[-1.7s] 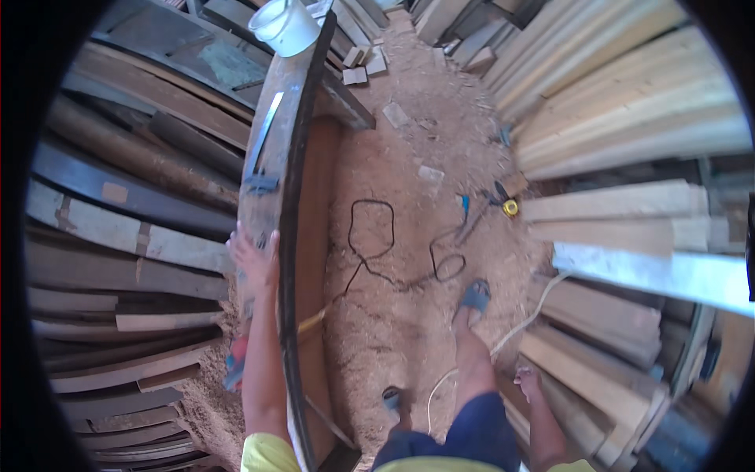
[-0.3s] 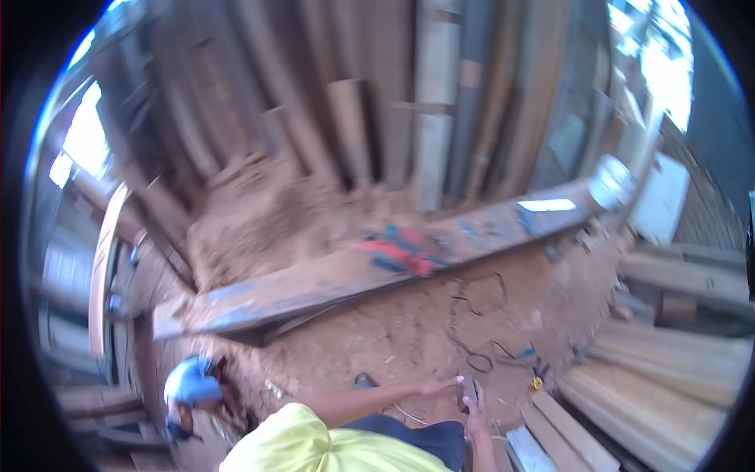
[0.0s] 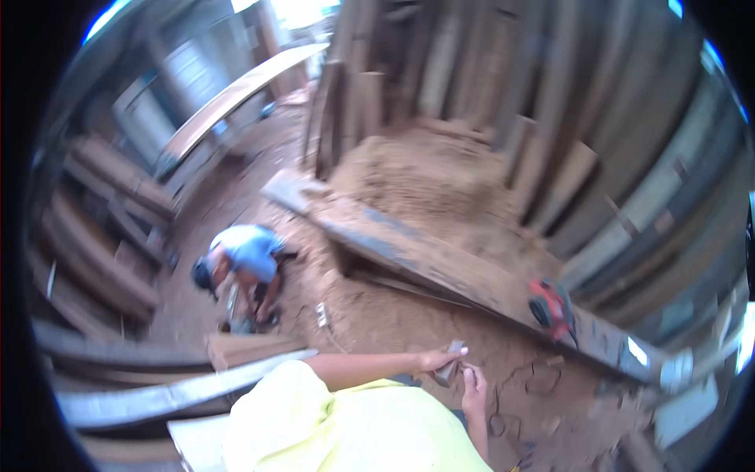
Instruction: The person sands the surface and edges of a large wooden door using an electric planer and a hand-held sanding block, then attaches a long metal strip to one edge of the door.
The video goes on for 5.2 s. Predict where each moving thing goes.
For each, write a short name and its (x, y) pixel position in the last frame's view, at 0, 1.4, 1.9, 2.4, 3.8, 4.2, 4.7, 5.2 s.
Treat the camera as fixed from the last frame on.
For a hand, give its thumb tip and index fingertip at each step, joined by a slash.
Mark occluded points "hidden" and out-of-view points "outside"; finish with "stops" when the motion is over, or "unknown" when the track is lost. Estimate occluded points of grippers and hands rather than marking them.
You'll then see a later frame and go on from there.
wooden sanding block: (448, 365) hidden hidden hidden (280, 72) (307, 56) (327, 36) (335, 44)
left hand: (465, 348)/(455, 353) (259, 307)/(263, 320) (222, 248)/(226, 259) (218, 205)/(222, 214) (276, 69)/(282, 72) (305, 55)/(307, 57) (324, 37)/(327, 41) (308, 43)/(306, 44)
right hand: (461, 370)/(462, 362) (296, 168)/(302, 173) (302, 181)/(311, 188) (283, 158)/(291, 160) (285, 66)/(287, 69) (307, 54)/(311, 55) (327, 33)/(331, 34) (336, 41)/(333, 45)

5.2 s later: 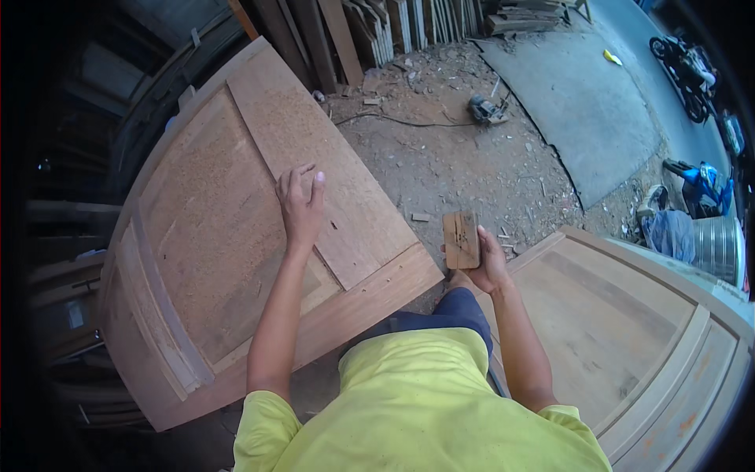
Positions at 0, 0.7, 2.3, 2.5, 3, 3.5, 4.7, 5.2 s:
wooden sanding block: (461, 241) (413, 239) (359, 186) (367, 195) (355, 171) (330, 139) (270, 70) (267, 62)
left hand: (319, 176)/(310, 167) (313, 130)/(285, 120) (315, 132)/(285, 121) (314, 136)/(285, 125) (318, 140)/(282, 130) (321, 138)/(285, 132) (263, 84)/(247, 89) (263, 83)/(246, 89)
right hand: (477, 232)/(452, 229) (425, 227)/(405, 234) (365, 168)/(346, 186) (366, 173)/(349, 191) (347, 148)/(334, 166) (326, 121)/(314, 139) (272, 59)/(265, 70) (267, 50)/(259, 60)

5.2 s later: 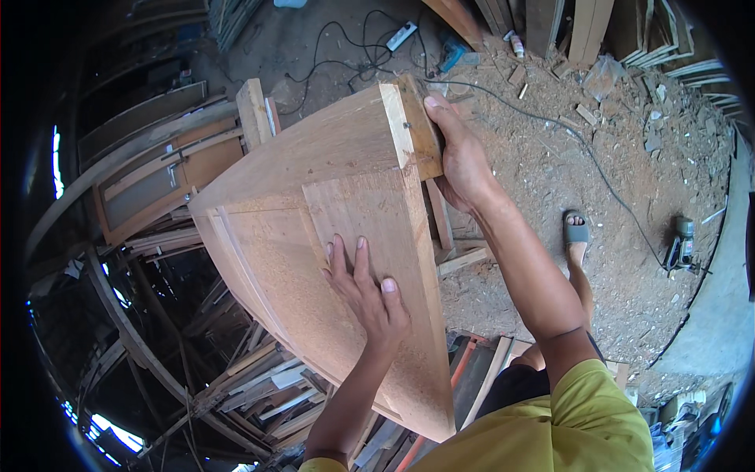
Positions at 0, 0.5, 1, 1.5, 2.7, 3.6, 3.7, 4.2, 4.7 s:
wooden sanding block: (420, 127) (502, 168) (463, 420) (456, 427) (454, 429) (453, 407) (454, 412) (466, 402) (476, 430)
left hand: (389, 278)/(358, 240) (380, 262)/(351, 225) (410, 416)/(393, 401) (413, 418)/(394, 402) (416, 419)/(393, 401) (416, 417)/(395, 401) (416, 417)/(395, 401) (415, 414)/(398, 401) (422, 414)/(407, 403)
right hand: (427, 87)/(401, 90) (525, 165)/(497, 147) (472, 417)/(460, 405) (465, 430)/(454, 416) (461, 428)/(450, 413) (462, 411)/(455, 387) (462, 413)/(455, 390) (483, 406)/(466, 390) (486, 439)/(485, 420)

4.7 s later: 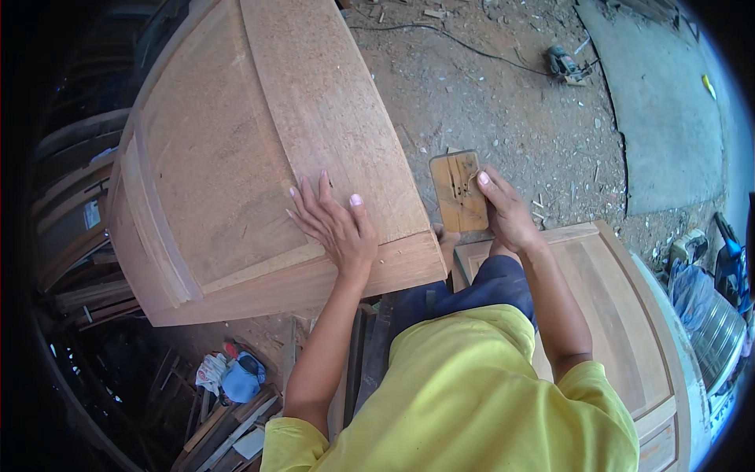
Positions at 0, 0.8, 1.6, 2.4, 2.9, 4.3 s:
wooden sanding block: (459, 191) (425, 236) (435, 254) (435, 229) (395, 120) outside
left hand: (355, 197)/(322, 173) (419, 273)/(410, 247) (303, 184)/(273, 163) (306, 185)/(276, 163) (306, 185)/(280, 162) (297, 183)/(268, 161)
right hand: (481, 173)/(459, 166) (429, 235)/(442, 191) (414, 267)/(459, 218) (410, 249)/(457, 194) (374, 132)/(412, 74) outside

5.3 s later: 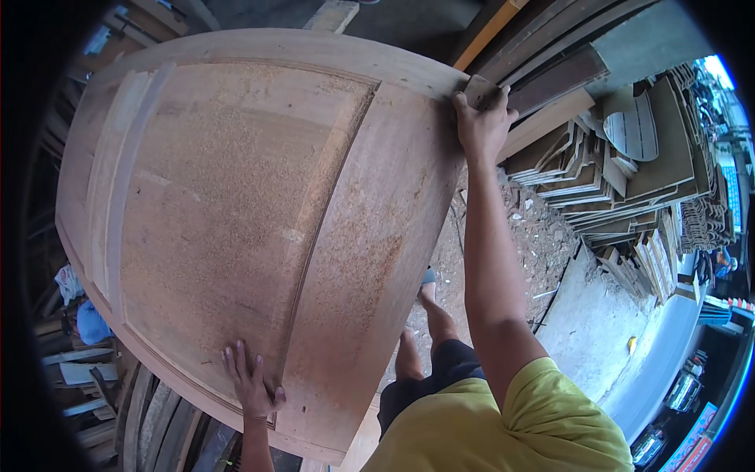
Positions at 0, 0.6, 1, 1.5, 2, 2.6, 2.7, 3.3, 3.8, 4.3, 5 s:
wooden sanding block: (480, 93) (487, 62) (503, 295) (475, 320) (432, 343) (472, 402) (470, 398) (276, 334) (201, 319) stops
long blue-grey metal strip: hidden (349, 465) (349, 465) (349, 465) (349, 465) (349, 465) (349, 465) (349, 465) (349, 465) outside outside
left hand: (280, 386)/(258, 354) (276, 390)/(250, 353) (264, 399)/(240, 352) (264, 395)/(234, 350) (265, 388)/(236, 369) (267, 425)/(238, 417) (268, 424)/(237, 418) (306, 432)/(278, 433) (370, 454)/(372, 457) outside (297, 471)/(300, 470)
right hand: (459, 94)/(511, 87) (518, 50)/(594, 54) (502, 290)/(513, 296) (479, 314)/(475, 317) (446, 359)/(437, 344) (479, 395)/(473, 393) (476, 392)/(468, 393) (342, 471)/(342, 459) (470, 379)/(472, 368) (400, 366)/(395, 349) (484, 382)/(484, 372)

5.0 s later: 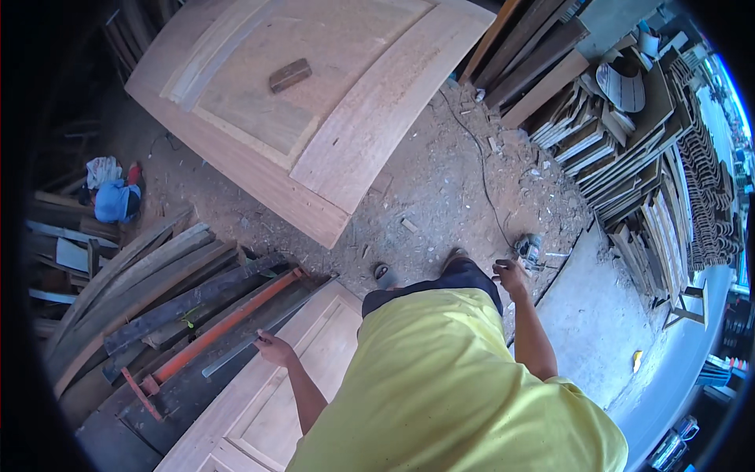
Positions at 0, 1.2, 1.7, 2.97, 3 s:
long blue-grey metal strip: (267, 330) (344, 363) (375, 265) (468, 63) (467, 63)
left hand: (259, 331)/(263, 338) (293, 388)/(293, 388) (376, 275)/(369, 271) (370, 171)/(370, 143) (369, 170)/(369, 142)
right hand: (493, 266)/(494, 261) (527, 270)/(527, 270) (447, 241)/(444, 218) (450, 59)/(449, 68) (449, 59)/(449, 68)

